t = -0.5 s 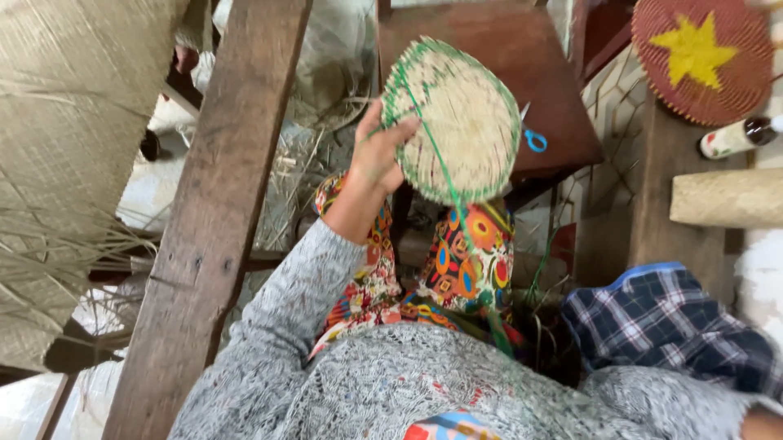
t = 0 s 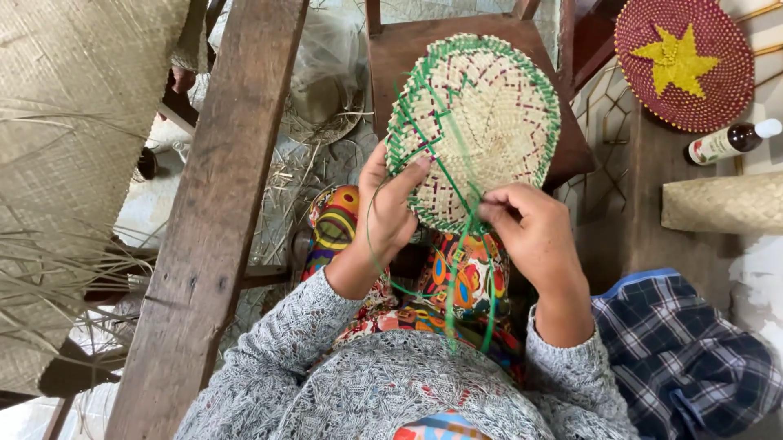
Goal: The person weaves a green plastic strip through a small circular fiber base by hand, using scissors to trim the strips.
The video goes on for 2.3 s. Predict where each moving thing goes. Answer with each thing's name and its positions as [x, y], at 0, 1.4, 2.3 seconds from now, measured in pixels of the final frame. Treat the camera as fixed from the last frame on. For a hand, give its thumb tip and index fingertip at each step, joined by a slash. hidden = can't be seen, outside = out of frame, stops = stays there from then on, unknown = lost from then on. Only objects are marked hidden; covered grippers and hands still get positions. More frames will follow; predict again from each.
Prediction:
round woven fiber base with green trim: [475, 132] [457, 118] [422, 135]
long green plastic strip: [467, 225] [456, 198] [460, 213]
left hand: [426, 162]/[414, 132] [415, 152]/[396, 123] [382, 156]/[364, 134]
right hand: [484, 206]/[486, 202] [462, 212]/[467, 211] [528, 278]/[536, 287]

